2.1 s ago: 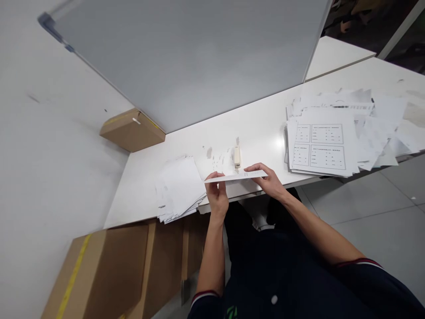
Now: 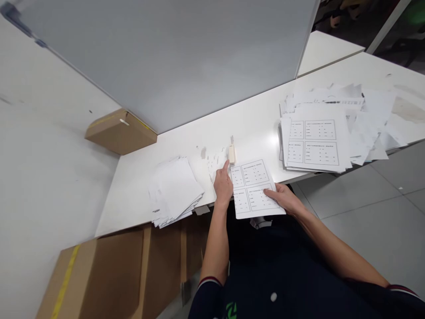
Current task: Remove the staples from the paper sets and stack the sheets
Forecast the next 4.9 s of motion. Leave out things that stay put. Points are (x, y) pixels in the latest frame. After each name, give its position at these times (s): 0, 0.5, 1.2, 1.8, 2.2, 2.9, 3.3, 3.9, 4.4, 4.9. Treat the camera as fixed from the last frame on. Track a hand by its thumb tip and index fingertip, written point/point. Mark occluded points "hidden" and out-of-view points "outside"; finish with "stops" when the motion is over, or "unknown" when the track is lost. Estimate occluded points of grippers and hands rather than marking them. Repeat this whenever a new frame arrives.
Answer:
paper set with printed tables: (254, 189) (255, 188) (314, 140) stops
paper set with printed tables and blank sheet: (178, 187) (178, 187) (178, 187) (192, 184) (236, 191) (235, 190) (229, 191) (228, 184) (231, 177) (235, 180)
left hand: (227, 174)/(227, 161) (226, 176)/(230, 163) (196, 197)/(191, 190) (208, 201)/(209, 198) (216, 199)/(214, 193) (207, 196)/(208, 192) (247, 210)/(250, 207) (207, 194)/(203, 183) (215, 181)/(215, 174) (218, 184)/(203, 174)
right hand: (263, 191)/(259, 188) (263, 190)/(259, 186) (345, 140)/(361, 128) (252, 184)/(246, 187) (246, 193)/(245, 194) (246, 191)/(242, 194) (244, 188)/(239, 191) (249, 190)/(241, 183) (247, 176)/(242, 174) (266, 165)/(255, 170)

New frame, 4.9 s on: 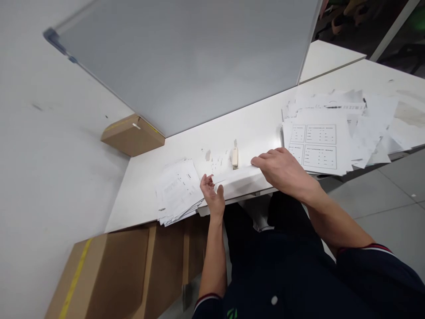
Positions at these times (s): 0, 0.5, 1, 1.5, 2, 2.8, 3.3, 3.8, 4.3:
paper set with printed tables and blank sheet: (237, 179) (236, 181) (256, 191) (257, 188) (256, 187) (316, 140) (312, 141) stops
paper set with text sheet and blank cover: (179, 190) (179, 190) (179, 190) (179, 190) (179, 190) (179, 190) (178, 186) (211, 183) (237, 193)
left hand: (221, 183)/(207, 175) (215, 183)/(217, 181) (228, 174)/(228, 165) (229, 173)/(233, 161) (228, 176)/(234, 163) (209, 184)/(208, 179) (189, 193)/(190, 193) (224, 208)/(227, 201) (198, 196)/(194, 191)
right hand: (267, 166)/(256, 170) (262, 173)/(259, 177) (265, 192)/(261, 191) (264, 189)/(261, 187) (263, 188)/(260, 185) (340, 140)/(353, 130) (273, 175)/(272, 166) (237, 189)/(231, 192) (248, 196)/(243, 192)

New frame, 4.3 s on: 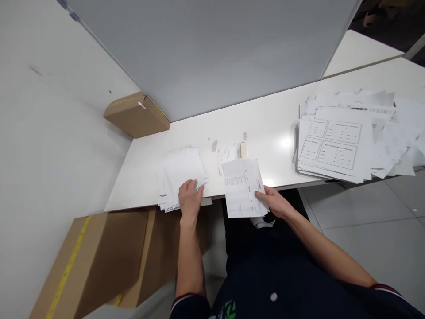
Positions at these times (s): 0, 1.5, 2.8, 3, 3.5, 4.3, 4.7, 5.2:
paper set with text sheet and blank cover: (244, 188) (234, 167) (244, 153) (251, 150) (255, 170) (265, 185) (267, 184) (332, 139)
left hand: (202, 187)/(197, 181) (213, 173)/(215, 176) (222, 173)/(217, 163) (225, 171)/(224, 161) (239, 178)/(240, 181) (236, 168)/(241, 157) (235, 169)/(242, 158) (240, 176)/(241, 165)
right hand: (255, 192)/(248, 188) (258, 176)/(250, 170) (272, 156)/(265, 158) (270, 161)/(263, 158) (273, 180)/(269, 180) (275, 189)/(271, 189) (276, 189)/(271, 187) (344, 147)/(344, 148)

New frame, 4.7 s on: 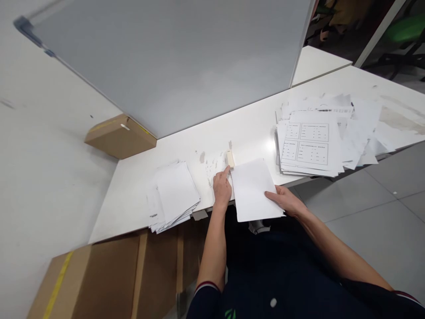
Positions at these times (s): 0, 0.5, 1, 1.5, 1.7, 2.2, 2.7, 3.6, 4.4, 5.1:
paper set with text sheet and blank cover: (256, 190) (305, 141) (308, 141) stops
blank white paper set: (177, 191) (177, 191) (177, 191) (173, 187) (189, 184) (220, 184) (223, 195) (225, 166) (226, 178) (225, 168)
left hand: (224, 179)/(229, 167) (228, 185)/(228, 174) (198, 202)/(191, 196) (185, 201)/(187, 201) (198, 201)/(199, 203) (206, 203)/(207, 206) (238, 215)/(240, 212) (207, 187)/(200, 177) (212, 182)/(214, 188) (214, 184)/(216, 190)
right hand: (264, 193)/(260, 192) (315, 147)/(316, 148) (291, 168)/(292, 159) (254, 191)/(250, 187) (243, 198)/(240, 196) (234, 194)/(235, 196) (242, 194)/(242, 202) (245, 177)/(240, 169) (242, 177)/(237, 175) (243, 177)/(238, 175)

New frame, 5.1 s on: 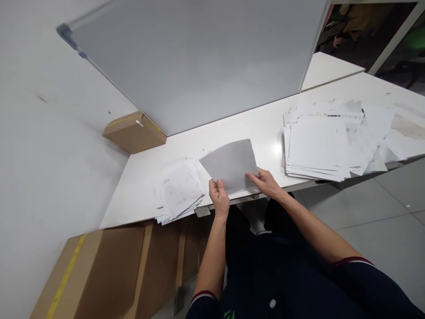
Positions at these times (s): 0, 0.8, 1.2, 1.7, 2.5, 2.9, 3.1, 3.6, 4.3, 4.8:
blank white paper set: (232, 166) (240, 183) (259, 196) (260, 188) (305, 153) (318, 147) stops
paper set with handwritten sheet: (181, 187) (181, 187) (181, 187) (181, 187) (181, 187) (181, 187) (181, 187) (181, 183) (239, 197) (239, 197)
left hand: (221, 181)/(222, 187) (223, 183)/(223, 183) (227, 178)/(225, 172) (232, 174)/(235, 164) (207, 193)/(204, 189) (199, 199)/(194, 194) (194, 199)/(192, 195) (189, 200)/(190, 200) (199, 198)/(194, 192) (192, 196)/(193, 195)
right hand: (248, 175)/(244, 174) (266, 177)/(267, 183) (268, 197)/(267, 201) (268, 192)/(266, 194) (314, 158)/(315, 158) (316, 160)/(322, 152) (280, 175)/(280, 169) (234, 200)/(231, 198) (251, 198)/(248, 199) (250, 199)/(247, 200)

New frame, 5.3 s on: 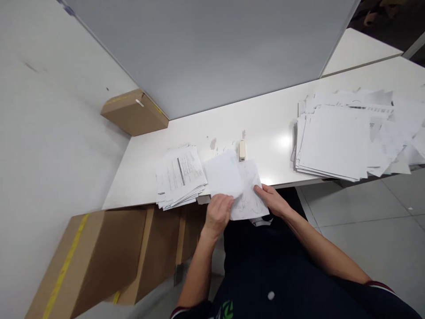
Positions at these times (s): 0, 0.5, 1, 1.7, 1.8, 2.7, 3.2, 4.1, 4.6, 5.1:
paper set with handwritten sheet: (238, 186) (246, 191) (240, 168) (238, 154) (240, 160) (257, 192) (262, 184) (268, 179) (340, 143) (338, 144)
left hand: (231, 204)/(234, 199) (227, 201)/(228, 205) (219, 174)/(217, 168) (222, 167)/(215, 161) (222, 167)/(207, 158) (235, 170)/(224, 158) (236, 167)/(235, 154) (233, 169)/(239, 156) (193, 185)/(191, 179) (193, 190)/(188, 181)
right hand: (255, 186)/(248, 188) (259, 195)/(254, 190) (258, 172)/(252, 166) (259, 160)/(254, 159) (263, 156)/(259, 159) (265, 189)/(264, 191) (270, 187)/(268, 187) (276, 182)/(274, 181) (365, 142)/(370, 136) (278, 176)/(278, 168)

